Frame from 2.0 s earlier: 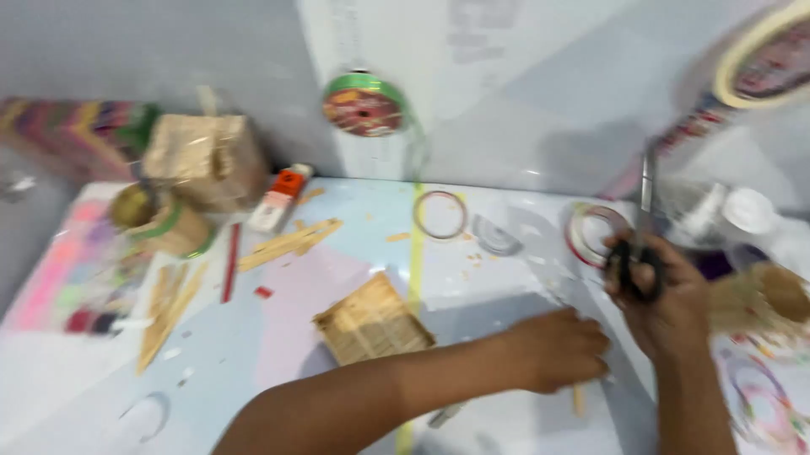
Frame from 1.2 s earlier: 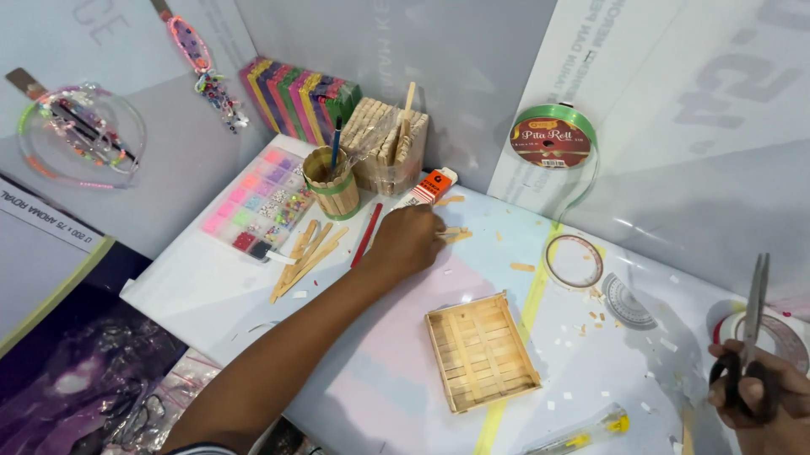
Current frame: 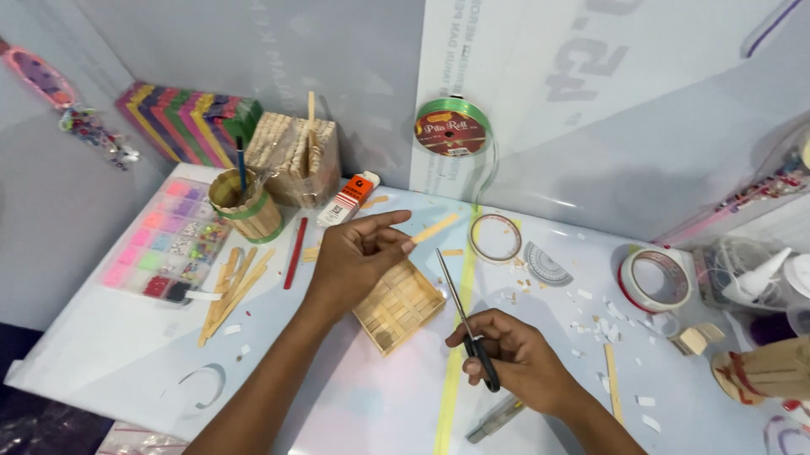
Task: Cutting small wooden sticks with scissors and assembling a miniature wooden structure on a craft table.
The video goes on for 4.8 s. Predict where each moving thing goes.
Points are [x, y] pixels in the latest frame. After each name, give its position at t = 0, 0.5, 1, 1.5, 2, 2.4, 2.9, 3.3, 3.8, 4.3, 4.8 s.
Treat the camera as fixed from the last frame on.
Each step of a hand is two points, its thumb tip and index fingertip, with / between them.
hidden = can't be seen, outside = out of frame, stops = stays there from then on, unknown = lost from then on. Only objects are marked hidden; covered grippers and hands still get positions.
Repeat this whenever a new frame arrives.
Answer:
black-handled scissors: [470, 331] [518, 340] [524, 344] [516, 332] [516, 330] [498, 333] [480, 344] [507, 321] [491, 316] [459, 332] [459, 332]
flat wooden craft stick: [430, 231] [512, 276] [485, 244] [509, 276] [505, 275] [487, 277] [455, 284] [393, 238] [406, 234] [410, 240] [403, 243]
square wooden stick tray: [396, 305] [396, 305] [396, 305] [396, 305] [396, 305] [396, 305] [396, 305] [396, 305] [396, 305] [396, 305] [377, 294]
left hand: [412, 243]/[410, 215] [491, 283]/[482, 241] [464, 252]/[449, 221] [486, 279]/[475, 251] [460, 259]/[467, 247] [450, 289]/[451, 286] [455, 307]/[453, 316] [395, 257]/[396, 259] [398, 246]/[398, 240] [389, 247]/[402, 222] [384, 247]/[400, 227]
right hand: [465, 364]/[460, 338] [503, 375]/[498, 343] [512, 378]/[502, 350] [505, 366]/[498, 339] [505, 367]/[499, 336] [492, 372]/[489, 341] [481, 387]/[477, 352] [505, 356]/[519, 327] [505, 323]/[505, 305] [417, 232]/[417, 232] [409, 240]/[414, 240]

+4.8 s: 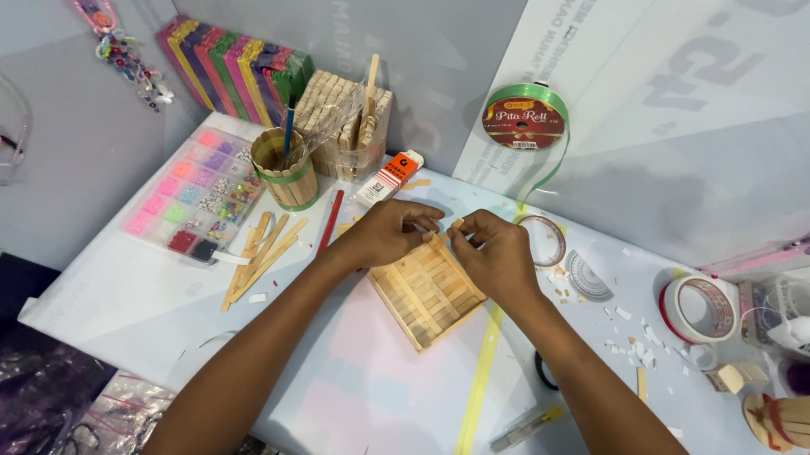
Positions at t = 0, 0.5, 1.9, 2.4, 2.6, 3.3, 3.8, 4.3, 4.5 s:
flat wooden craft stick: [444, 235] [443, 233] [444, 234] [445, 232] [442, 232] [437, 242] [446, 242] [403, 301] [399, 303]
square wooden stick tray: [428, 292] [444, 296] [444, 295] [443, 293] [444, 293] [442, 294] [444, 292] [449, 281] [450, 284]
left hand: [427, 237]/[445, 218] [429, 242]/[441, 225] [431, 241]/[438, 234] [432, 235]/[440, 231] [432, 234]/[440, 229] [429, 241]/[439, 232] [430, 235]/[440, 224] [380, 305]/[381, 297] [385, 305]/[388, 297]
right hand: [455, 233]/[460, 235] [454, 238]/[454, 237] [451, 238]/[452, 233] [452, 239]/[452, 235] [453, 242]/[452, 238] [447, 247]/[445, 243] [453, 258]/[453, 258] [416, 299]/[419, 300] [408, 301]/[412, 303]

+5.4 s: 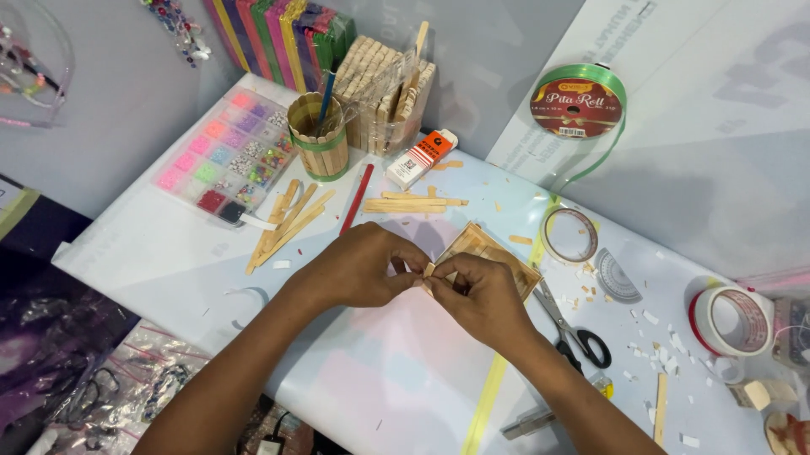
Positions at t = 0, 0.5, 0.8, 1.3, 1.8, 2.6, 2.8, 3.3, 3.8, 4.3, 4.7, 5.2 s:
flat wooden craft stick: [427, 273] [431, 271] [432, 274] [428, 275] [434, 271] [444, 286] [441, 283] [385, 200] [406, 239] [426, 261] [431, 237] [443, 239]
square wooden stick tray: [483, 269] [489, 271] [487, 269] [487, 271] [489, 263] [491, 272] [486, 270] [470, 289] [460, 290] [485, 294] [492, 299] [491, 296]
clear plastic ruler: [367, 90] [367, 90] [367, 90] [367, 90] [367, 90] [367, 90] [367, 90] [367, 90] [358, 98] [520, 53] [585, 175] [580, 207]
left hand: [417, 282]/[433, 273] [427, 275]/[444, 264] [422, 269]/[441, 264] [421, 271]/[441, 264] [427, 264]/[444, 262] [443, 290]/[449, 286] [444, 288]/[447, 284] [385, 213]/[390, 206] [423, 258]/[427, 244] [446, 283]/[453, 255] [460, 253]/[453, 230] [460, 263]/[467, 236]
right hand: [432, 283]/[434, 283] [429, 285]/[435, 285] [445, 289]/[439, 286] [433, 294]/[429, 289] [437, 293]/[439, 279] [441, 303]/[438, 298] [436, 299]/[438, 308] [425, 194]/[426, 185] [364, 88]/[359, 113] [571, 24]/[542, 51] [634, 157]/[616, 180] [607, 203]/[596, 216]

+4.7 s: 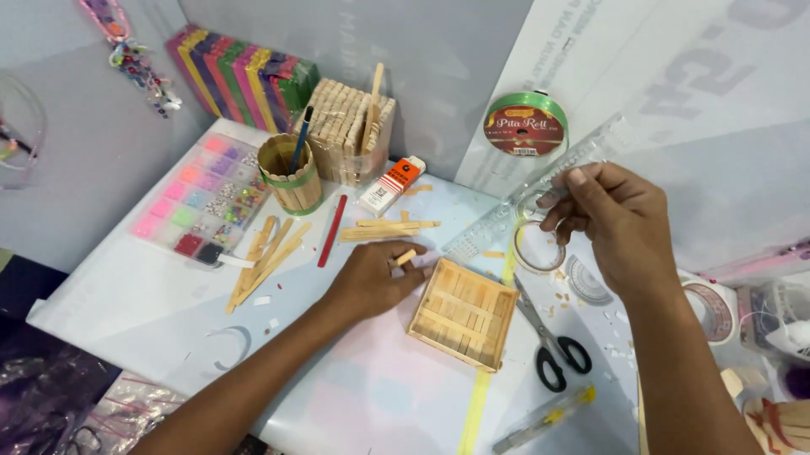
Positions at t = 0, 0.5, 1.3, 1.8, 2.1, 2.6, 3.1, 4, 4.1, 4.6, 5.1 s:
flat wooden craft stick: [404, 259] [416, 259] [415, 259] [414, 259] [414, 259] [415, 260] [415, 259] [421, 260] [419, 257] [458, 247] [532, 292]
square wooden stick tray: [463, 313] [464, 311] [461, 309] [460, 310] [458, 310] [458, 310] [458, 310] [455, 311] [445, 309] [445, 308] [426, 297]
clear plastic ruler: [534, 190] [536, 219] [492, 234] [487, 223] [485, 216] [485, 212] [487, 209] [596, 216] [618, 226] [669, 259] [636, 285]
left hand: [431, 272]/[425, 250] [434, 282]/[439, 254] [430, 282]/[438, 258] [433, 282]/[440, 258] [435, 284]/[439, 260] [435, 284]/[441, 260] [435, 283]/[440, 260] [429, 278]/[428, 273] [424, 272]/[424, 267] [472, 258]/[478, 246] [541, 294]/[556, 295]
right hand: [573, 171]/[561, 193] [557, 213]/[550, 226] [499, 233]/[496, 238] [467, 246]/[472, 238] [461, 252]/[464, 245] [457, 255]/[461, 250] [458, 254]/[461, 251] [554, 243]/[547, 247] [579, 249]/[567, 253] [622, 283]/[613, 290] [603, 320]/[590, 321]

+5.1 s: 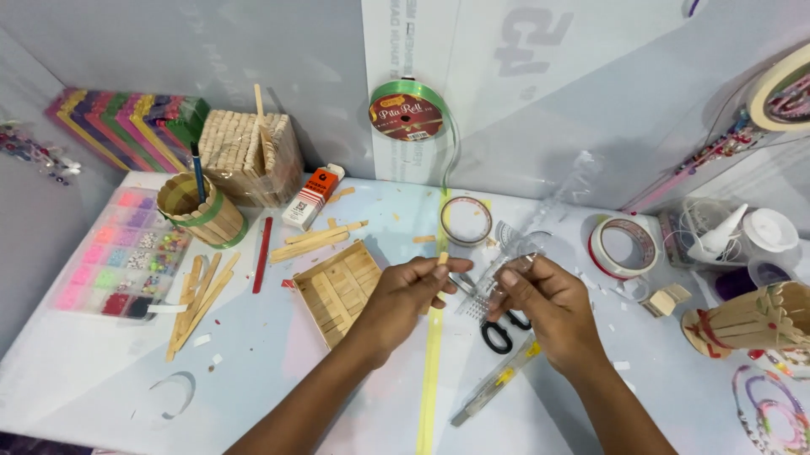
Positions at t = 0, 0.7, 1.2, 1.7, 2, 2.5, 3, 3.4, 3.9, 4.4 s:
flat wooden craft stick: [440, 265] [462, 276] [458, 283] [470, 304] [470, 272] [458, 284] [457, 286] [453, 289] stops
clear plastic ruler: [532, 235] [528, 248] [513, 304] [485, 321] [470, 328] [461, 345] [459, 343] stops
left hand: [445, 266]/[466, 262] [455, 287]/[471, 262] [437, 283]/[457, 244] [432, 305]/[493, 266] [467, 287]/[465, 275] [445, 278]/[448, 274] [444, 281]/[445, 272] [442, 280]/[443, 272] [443, 281]/[444, 272] [447, 286]/[446, 277]
right hand: [507, 275]/[500, 279] [488, 282]/[486, 284] [490, 317]/[505, 315] [477, 317]/[465, 317] [477, 299]/[468, 292] [468, 314]/[453, 311] [465, 316]/[451, 313] [460, 320]/[446, 315] [460, 322]/[446, 319] [458, 322]/[443, 323]

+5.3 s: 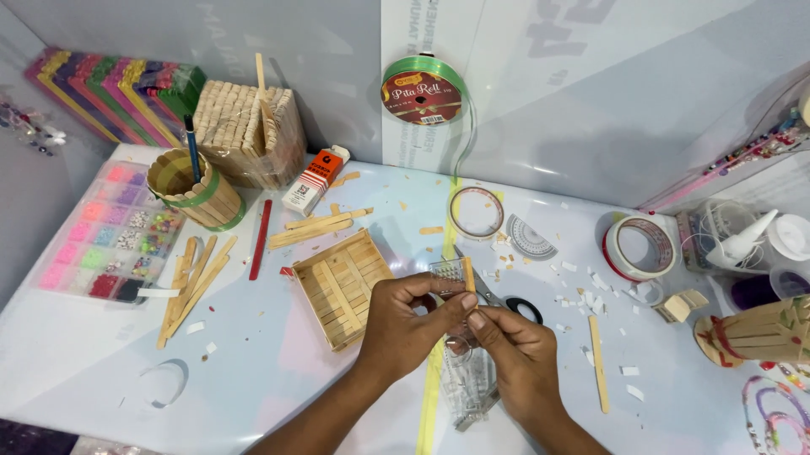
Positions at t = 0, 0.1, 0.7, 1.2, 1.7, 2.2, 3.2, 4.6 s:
flat wooden craft stick: [471, 288] [471, 288] [469, 290] [465, 283] [465, 307] [465, 301] [466, 289] [469, 287]
clear plastic ruler: [462, 344] [462, 344] [459, 346] [451, 334] [450, 341] [445, 353] [456, 341] [463, 346]
blue pencil: [192, 149] [192, 149] [192, 149] [192, 149] [192, 149] [172, 137] [615, 310] [548, 374]
left hand: [473, 299]/[469, 292] [473, 299]/[468, 292] [472, 299]/[470, 295] [466, 287]/[461, 279] [463, 288]/[461, 286] [443, 290]/[420, 307] [468, 292]/[466, 287] [474, 302]/[471, 294]
right hand: [475, 320]/[460, 311] [474, 320]/[459, 315] [472, 321]/[455, 317] [505, 279]/[492, 277] [212, 152]/[231, 117] [169, 95]/[189, 122] [604, 276]/[582, 296] [483, 313]/[491, 303]

